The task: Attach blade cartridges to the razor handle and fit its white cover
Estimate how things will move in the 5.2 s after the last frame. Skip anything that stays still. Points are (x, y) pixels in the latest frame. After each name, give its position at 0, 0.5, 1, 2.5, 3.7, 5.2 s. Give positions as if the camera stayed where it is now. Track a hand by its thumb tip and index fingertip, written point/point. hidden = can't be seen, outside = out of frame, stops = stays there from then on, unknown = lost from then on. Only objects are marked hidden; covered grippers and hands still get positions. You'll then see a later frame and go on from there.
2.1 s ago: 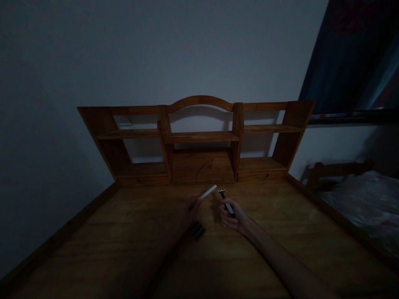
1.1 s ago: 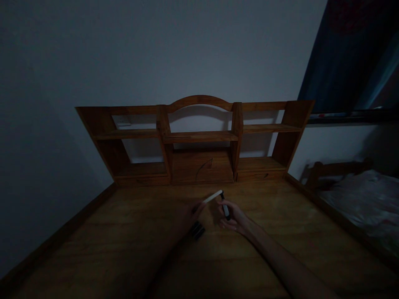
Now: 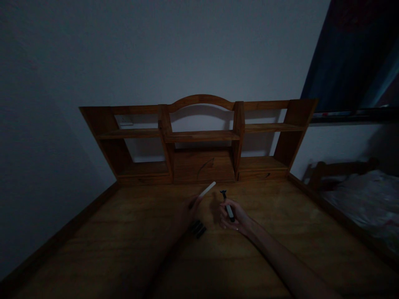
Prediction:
slim white brush with dark grip: (203, 194) (205, 193) (207, 195) (210, 199) (209, 197) (205, 194)

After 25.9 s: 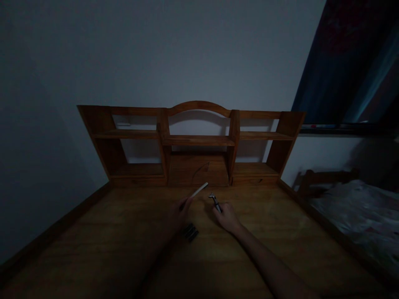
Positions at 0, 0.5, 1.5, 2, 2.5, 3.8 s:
black and silver razor: (218, 207) (223, 199) (221, 202) stops
slim white brush with dark grip: (195, 194) (199, 197) stops
right hand: (215, 209)/(218, 218) (219, 199)/(216, 201) (218, 202)/(214, 201) stops

